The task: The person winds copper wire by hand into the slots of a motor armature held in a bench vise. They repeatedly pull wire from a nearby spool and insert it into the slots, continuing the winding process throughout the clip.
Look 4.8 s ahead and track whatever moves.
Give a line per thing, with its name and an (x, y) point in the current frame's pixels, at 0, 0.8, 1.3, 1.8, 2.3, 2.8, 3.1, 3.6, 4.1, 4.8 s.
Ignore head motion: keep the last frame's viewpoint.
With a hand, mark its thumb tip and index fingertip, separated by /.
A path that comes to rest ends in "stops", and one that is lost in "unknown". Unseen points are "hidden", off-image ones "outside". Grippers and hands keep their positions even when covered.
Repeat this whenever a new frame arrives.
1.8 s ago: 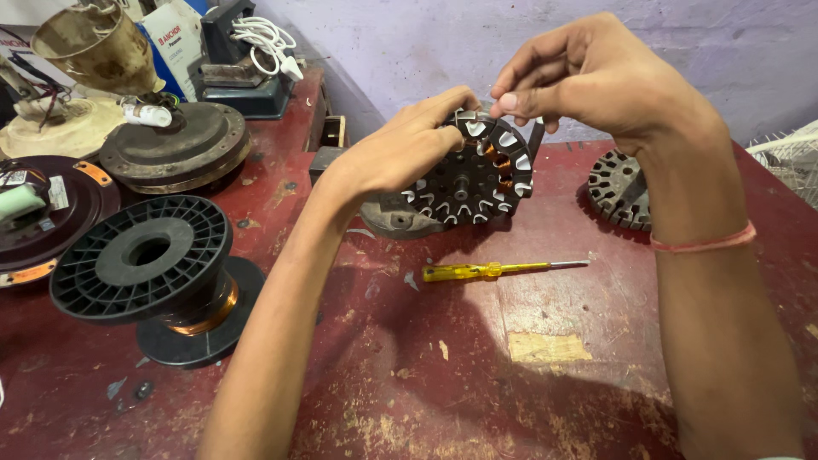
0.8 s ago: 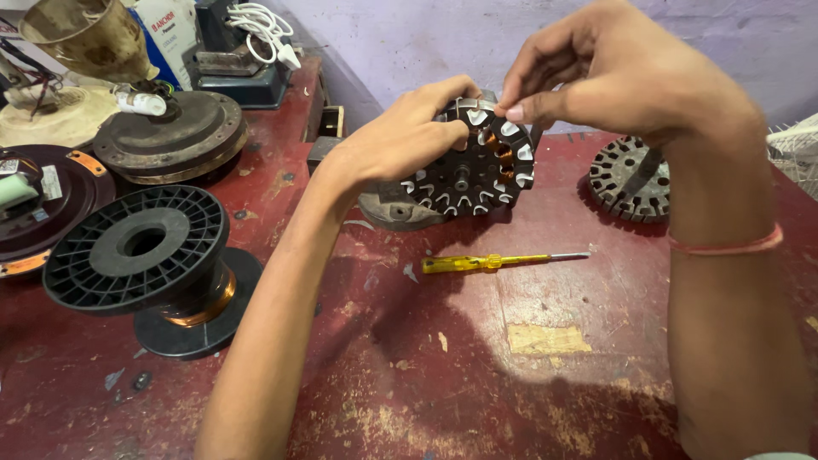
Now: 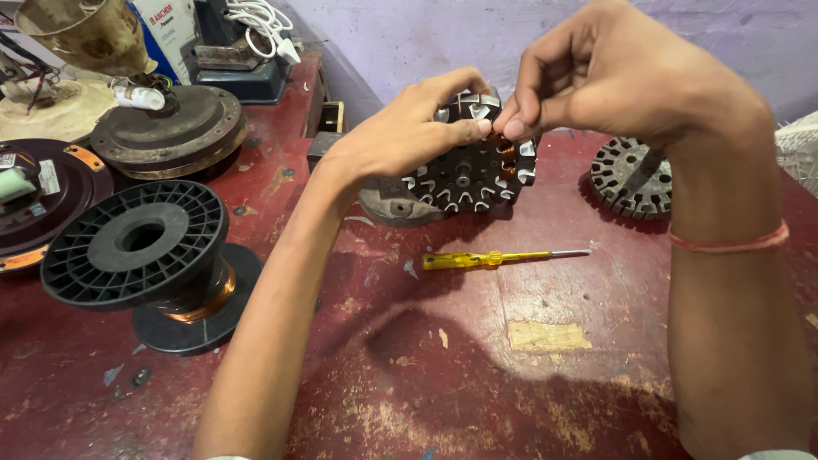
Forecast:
black spool of copper wire: (156, 266) (156, 266) (156, 266) (156, 266) (156, 266) (156, 266) (168, 272) (233, 296) (247, 294) (308, 216)
thin copper wire strand: (501, 135) (478, 210) (454, 228) (490, 186) (488, 178) (479, 168) (455, 180) (524, 203) hidden hidden
left hand: (491, 128)/(488, 89) (465, 143)/(491, 87) (486, 143)/(478, 73) (485, 184)/(499, 80) (348, 229)/(339, 175) (294, 235)/(282, 262) (386, 219)/(380, 256) (562, 225)/(541, 238) (290, 119)/(251, 149) (211, 122)/(232, 166)
right hand: (520, 129)/(521, 124) (505, 193)/(515, 174) (505, 221)/(505, 207) (507, 180)/(481, 169) (501, 176)/(477, 164) (503, 169)/(474, 155) (497, 167)/(475, 160) (529, 173)/(446, 156) (508, 166)/(452, 183) (433, 292)/(459, 252)

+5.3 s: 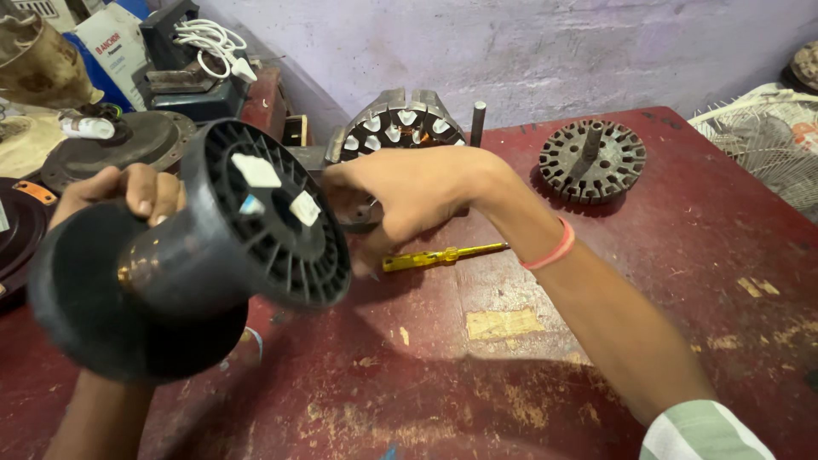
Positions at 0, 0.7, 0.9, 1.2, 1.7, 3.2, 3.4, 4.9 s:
black spool of copper wire: (192, 253) (198, 354) (188, 354) (158, 280) (158, 239) (26, 290) (58, 292) (151, 216)
thin copper wire strand: hidden (109, 311) (136, 335) hidden hidden hidden hidden hidden
left hand: (113, 172)/(132, 221) (155, 185)/(152, 261) (149, 190)/(153, 259) (57, 188)/(87, 245) (46, 191)/(86, 229) outside outside outside/(32, 242)
right hand: (379, 266)/(339, 212) (290, 270)/(290, 276) (278, 258)/(300, 272) (349, 350)/(334, 352) (350, 283)/(353, 261) outside/(515, 8) unknown

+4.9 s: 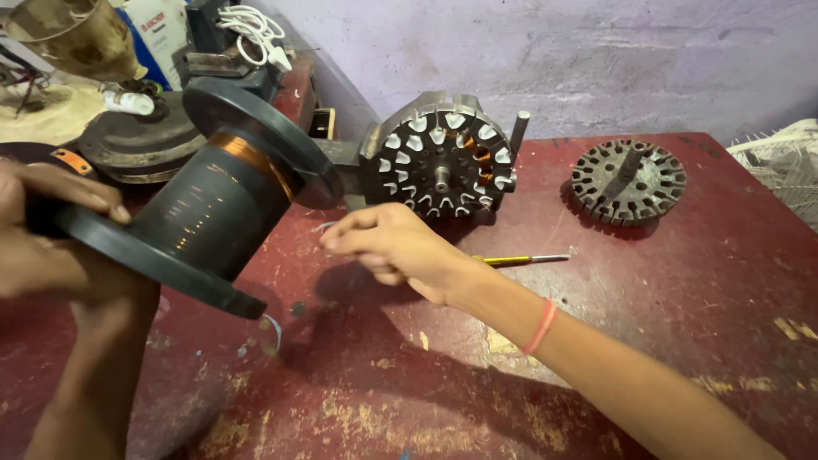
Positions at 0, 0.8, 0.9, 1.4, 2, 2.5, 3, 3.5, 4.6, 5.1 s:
black spool of copper wire: (211, 204) (272, 246) (241, 219) (218, 333) (169, 267) (108, 230) (163, 297) (90, 296) (107, 288) (107, 288)
thin copper wire strand: hidden (347, 253) (351, 248) (363, 231) (371, 219) (404, 177) (444, 126) (439, 207) (429, 194) (497, 131)
left hand: (49, 192)/(102, 218) (191, 181)/(205, 216) (132, 168)/(163, 198) (180, 180)/(206, 225) (101, 152)/(116, 204) outside/(11, 229) (97, 168)/(108, 210) (27, 164)/(22, 195) (167, 152)/(169, 203) unknown
right hand: (346, 241)/(340, 240) (425, 161)/(406, 251) (381, 278)/(374, 324) (400, 132)/(359, 145) (372, 189)/(348, 162) (405, 168)/(396, 218) (444, 115)/(423, 129) (407, 215)/(395, 240) (441, 183)/(405, 194) (468, 178)/(424, 127)

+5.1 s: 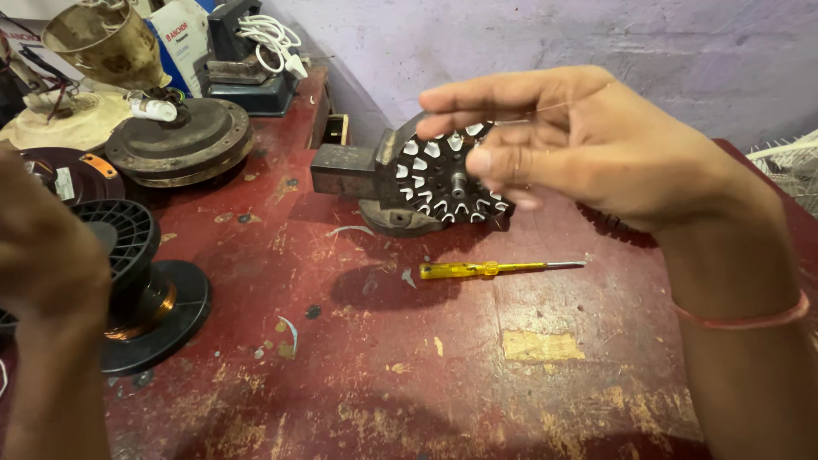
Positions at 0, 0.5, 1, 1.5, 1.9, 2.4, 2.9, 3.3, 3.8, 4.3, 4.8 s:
thin copper wire strand: (511, 124) (495, 173) (480, 217) hidden hidden hidden hidden (517, 249) (498, 150) (489, 131) (464, 100)
right hand: (481, 172)/(435, 121) (439, 241)/(416, 263) (513, 209)/(455, 204) (513, 210)/(548, 207) (503, 198)/(533, 190) (501, 232)/(545, 224) (500, 227)/(507, 231) (534, 273)/(528, 286) (512, 139)/(511, 127) (510, 108)/(517, 104) (485, 75)/(506, 74)

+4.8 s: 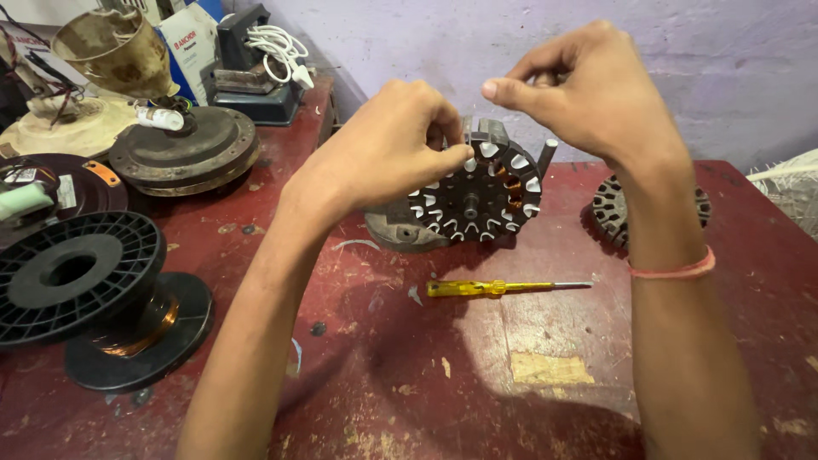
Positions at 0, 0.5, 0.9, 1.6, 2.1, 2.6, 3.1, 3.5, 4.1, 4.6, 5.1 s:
thin copper wire strand: (473, 112) (472, 117) (467, 124) (469, 124) (503, 119) (534, 113) (527, 114) (512, 177) (485, 211) (504, 204) (502, 144)
left hand: (465, 151)/(455, 144) (459, 153)/(449, 157) (460, 153)/(448, 157) (477, 171)/(441, 146) (475, 177)/(468, 135) (477, 166)/(468, 130) (476, 165)/(468, 135) (483, 167)/(476, 130) (472, 168)/(471, 140) (475, 188)/(497, 183) (469, 185)/(468, 181)
right hand: (495, 88)/(516, 87) (490, 92)/(513, 86) (482, 102)/(501, 95) (497, 120)/(516, 114) (529, 115)/(543, 107) (571, 97)/(589, 87) (568, 102)/(569, 97) (560, 167)/(530, 173) (509, 218)/(510, 221) (535, 207)/(522, 212) (525, 128)/(526, 114)

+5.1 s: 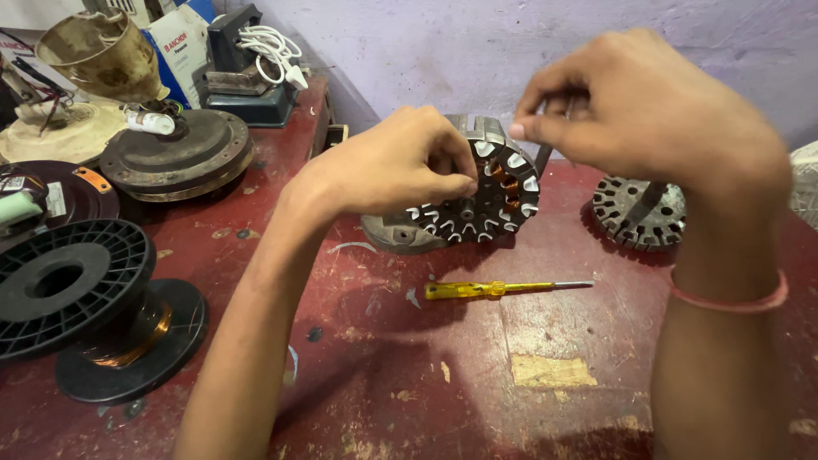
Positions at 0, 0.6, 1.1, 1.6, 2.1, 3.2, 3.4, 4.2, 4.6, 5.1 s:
thin copper wire strand: (501, 146) (466, 127) (470, 125) (495, 131) (502, 153) (465, 246) (476, 202) (467, 134) stops
left hand: (468, 188)/(467, 183) (457, 161)/(444, 160) (460, 166)/(428, 162) (488, 174)/(485, 142) (476, 167)/(484, 133) (463, 173)/(482, 170) (469, 194)/(483, 201) (464, 154)/(454, 157) (466, 154)/(435, 155) (481, 168)/(454, 113)
right hand: (524, 128)/(525, 114) (480, 105)/(483, 87) (501, 120)/(509, 106) (513, 127)/(514, 111) (527, 149)/(523, 132) (488, 244)/(469, 240) (493, 213)/(486, 198) (489, 118)/(489, 109) (483, 108)/(488, 103) (490, 114)/(498, 113)

